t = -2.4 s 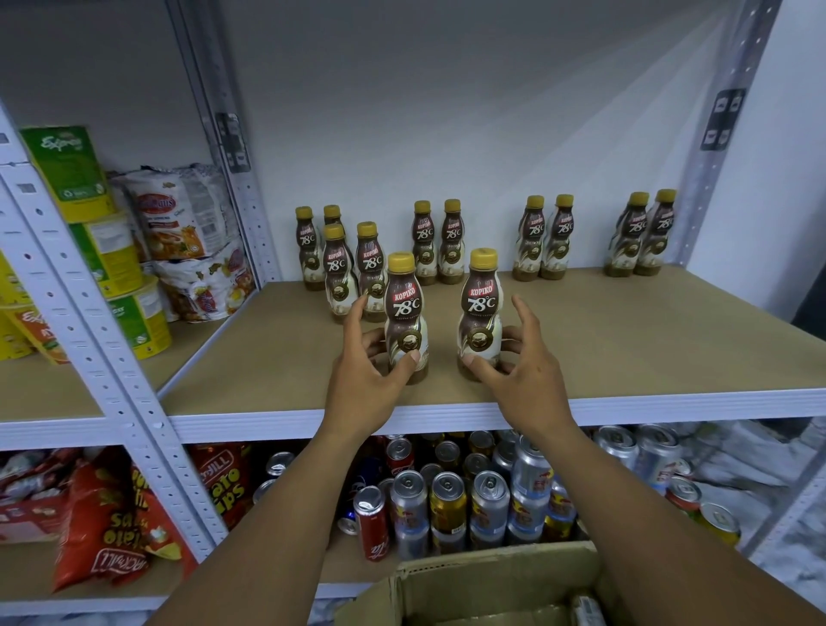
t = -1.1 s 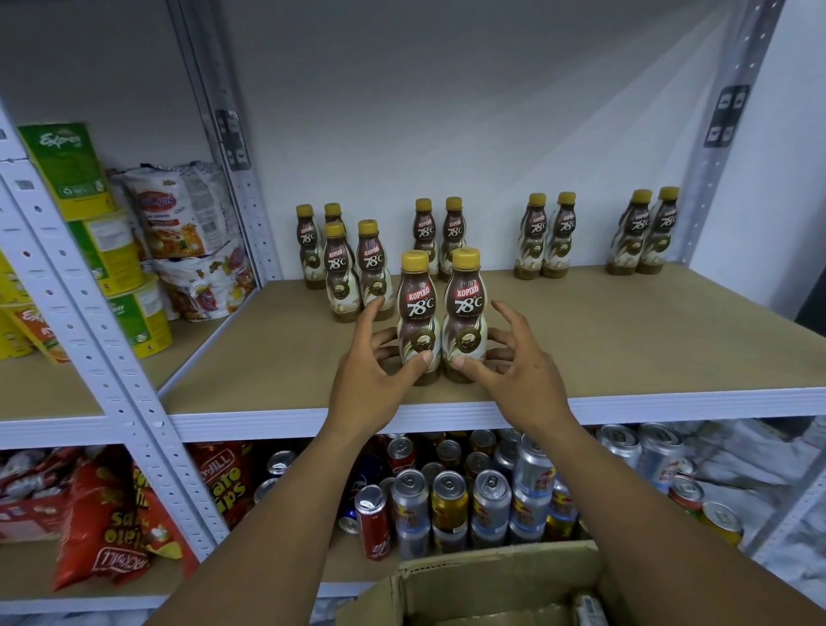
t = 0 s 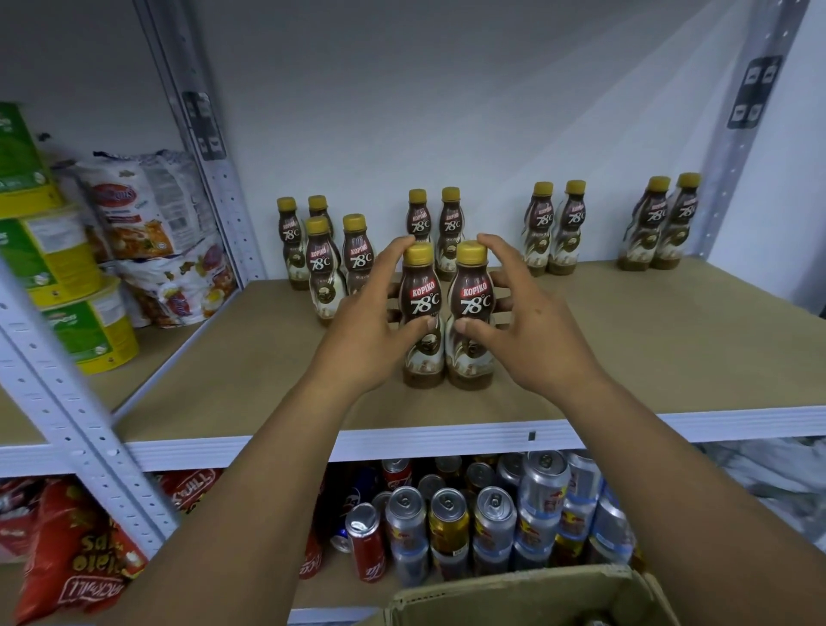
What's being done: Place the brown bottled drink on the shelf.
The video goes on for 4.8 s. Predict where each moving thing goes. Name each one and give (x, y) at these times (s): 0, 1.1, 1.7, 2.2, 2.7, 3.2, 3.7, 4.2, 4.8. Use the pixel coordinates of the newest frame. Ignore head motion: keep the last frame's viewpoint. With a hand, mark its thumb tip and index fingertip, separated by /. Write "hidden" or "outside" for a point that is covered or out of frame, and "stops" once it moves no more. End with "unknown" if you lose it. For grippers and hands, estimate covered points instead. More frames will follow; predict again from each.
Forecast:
brown Kopiko bottle with yellow cap: (421, 316) (451, 268) stops
brown Kopiko bottle with yellow cap: (471, 316) (491, 267) stops
left hand: (433, 319)/(415, 236) (463, 269)/(445, 203) (462, 269)/(446, 203) (463, 267)/(446, 202) (463, 270)/(446, 201) (470, 335)/(441, 289) (507, 484)/(493, 446) outside outside
right hand: (458, 322)/(482, 233) (486, 266)/(502, 198) (486, 266)/(503, 199) (487, 266)/(503, 199) (487, 268)/(507, 197) (512, 336)/(529, 296) (548, 483)/(539, 455) outside outside

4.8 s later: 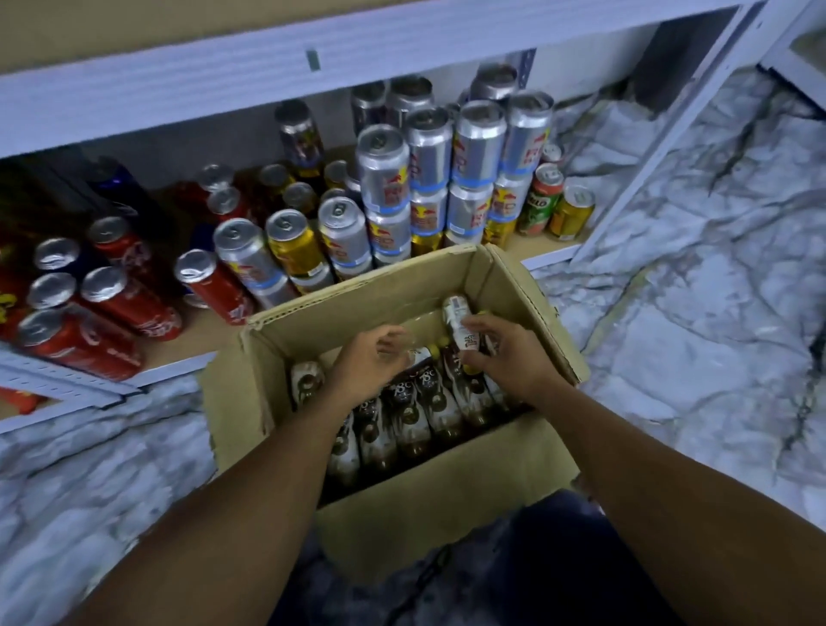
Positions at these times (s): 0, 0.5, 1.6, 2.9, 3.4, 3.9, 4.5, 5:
brown Kopiko bottle with yellow cap: (410, 358) (396, 352) (371, 337) outside outside outside outside outside
brown Kopiko bottle with yellow cap: (497, 374) (491, 359) (493, 354) hidden outside outside outside outside
left hand: (414, 358)/(407, 334) (415, 362)/(404, 326) (392, 330)/(379, 273) unknown
right hand: (461, 358)/(461, 325) (466, 346)/(466, 310) (478, 349)/(486, 290) unknown

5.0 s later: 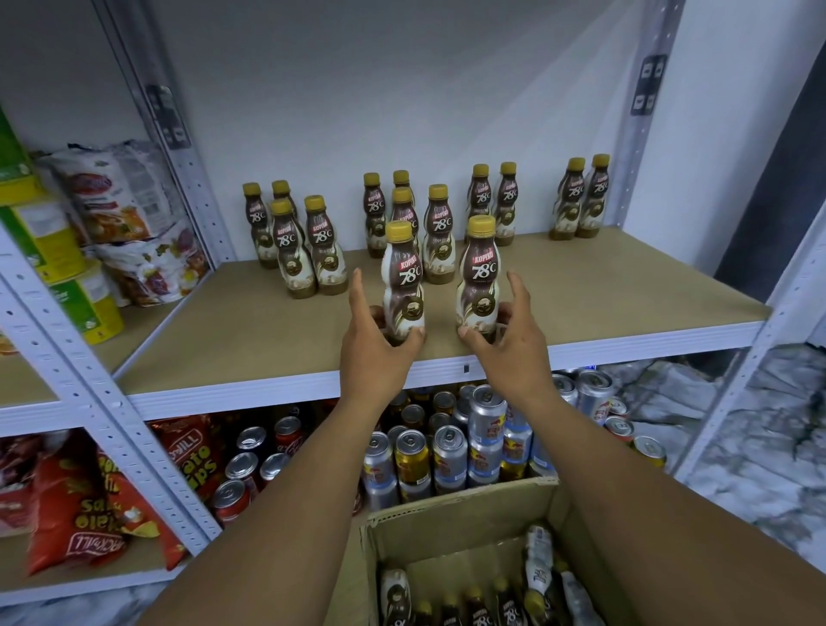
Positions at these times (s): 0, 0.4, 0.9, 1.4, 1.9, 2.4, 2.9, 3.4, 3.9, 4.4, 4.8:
brown Kopiko bottle with yellow cap: (403, 285) (400, 284) (409, 285) (417, 285) (417, 285) (418, 288) (417, 292) (479, 268) (507, 244) (512, 236) (514, 235)
brown Kopiko bottle with yellow cap: (479, 281) (479, 280) (472, 280) (464, 283) (464, 283) (464, 287) (462, 289) (520, 265) (542, 242) (546, 232) (547, 231)
left hand: (419, 329)/(353, 270) (423, 326)/(354, 267) (422, 328)/(363, 269) (433, 330)/(371, 269) (433, 330)/(373, 269) (438, 280)/(409, 206) (427, 290)/(412, 215) (495, 262)/(484, 195) (522, 236)/(518, 178) (530, 229)/(519, 174) (530, 229)/(519, 171)
right hand: (462, 327)/(510, 271) (461, 326)/(506, 273) (459, 328)/(503, 273) (451, 332)/(496, 276) (451, 326)/(495, 274) (442, 283)/(464, 213) (448, 285)/(470, 213) (510, 259)/(532, 195) (540, 237)/(556, 182) (544, 230)/(560, 175) (545, 228)/(562, 174)

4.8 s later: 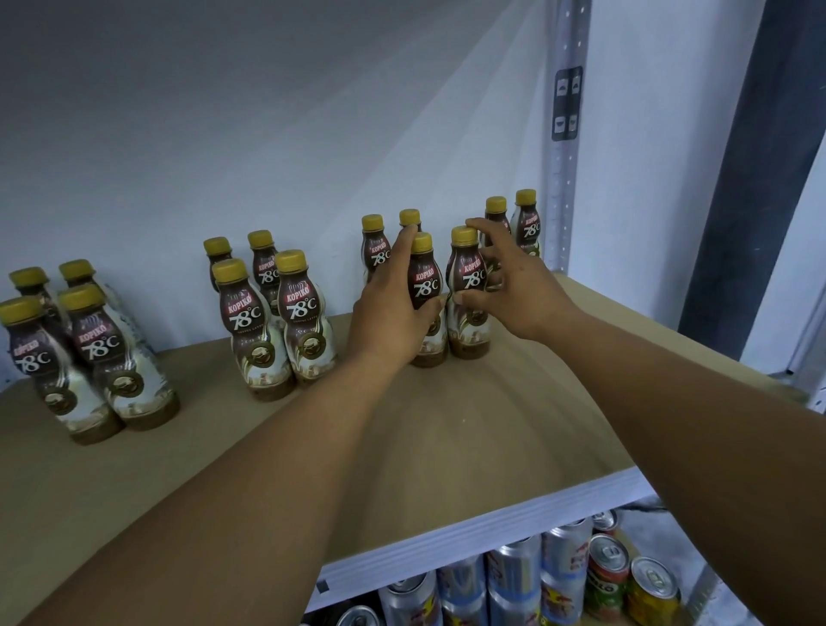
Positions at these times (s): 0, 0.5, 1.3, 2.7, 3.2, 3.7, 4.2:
left hand: (437, 298)/(407, 221) (439, 298)/(406, 223) (439, 295)/(404, 221) (411, 501)/(389, 471) outside outside outside
right hand: (457, 295)/(469, 219) (454, 296)/(466, 220) (454, 293)/(473, 214) (497, 476)/(495, 449) outside outside outside

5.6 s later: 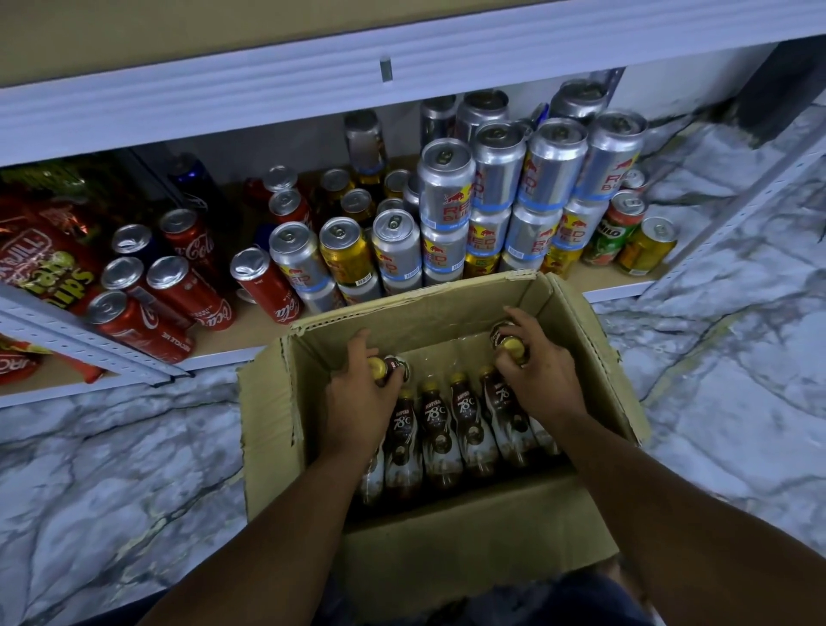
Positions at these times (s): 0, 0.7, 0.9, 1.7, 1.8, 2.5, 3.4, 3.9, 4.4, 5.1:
brown Kopiko bottle with yellow cap: (388, 370) (401, 349) (402, 344) (406, 270) (403, 249) outside outside outside outside outside
brown Kopiko bottle with yellow cap: (508, 342) (506, 339) (513, 342) (606, 316) (642, 307) hidden outside outside outside outside
left hand: (400, 370)/(365, 328) (416, 341)/(388, 301) (422, 335)/(394, 299) (463, 254)/(391, 174) (478, 199)/(377, 66) unknown
right hand: (501, 353)/(506, 306) (500, 332)/(525, 291) (505, 336)/(520, 311) (637, 265)/(709, 135) unknown

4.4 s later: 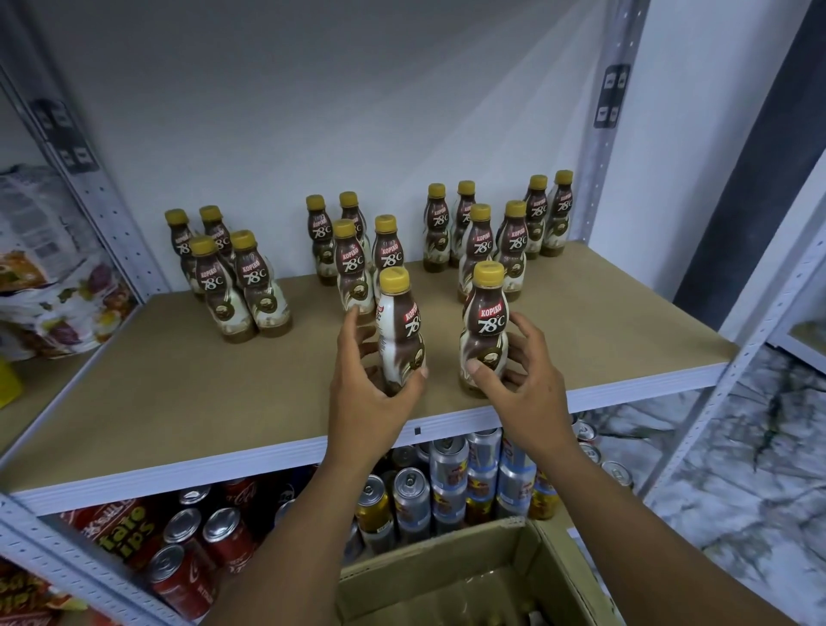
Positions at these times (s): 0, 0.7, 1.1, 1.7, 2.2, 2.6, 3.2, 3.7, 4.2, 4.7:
brown Kopiko bottle with yellow cap: (400, 334) (405, 333) (408, 331) (419, 332) (419, 331) (419, 331) (441, 328) (548, 293) (591, 256) (590, 245)
brown Kopiko bottle with yellow cap: (484, 328) (482, 329) (480, 328) (466, 330) (467, 329) (467, 329) (486, 326) (588, 294) (623, 256) (619, 243)
left hand: (425, 371)/(361, 304) (418, 373)/(358, 305) (421, 368)/(367, 302) (430, 370)/(383, 303) (430, 371)/(385, 302) (437, 331)/(410, 253) (449, 325)/(441, 260) (554, 285)/(549, 223) (598, 248)/(595, 196) (598, 236)/(593, 187)
right hand: (470, 365)/(505, 312) (473, 369)/(507, 312) (472, 367)/(505, 312) (461, 368)/(491, 313) (460, 366)/(491, 308) (451, 315)/(475, 249) (471, 324)/(495, 254) (576, 284)/(602, 225) (621, 247)/(641, 196) (618, 233)/(635, 188)

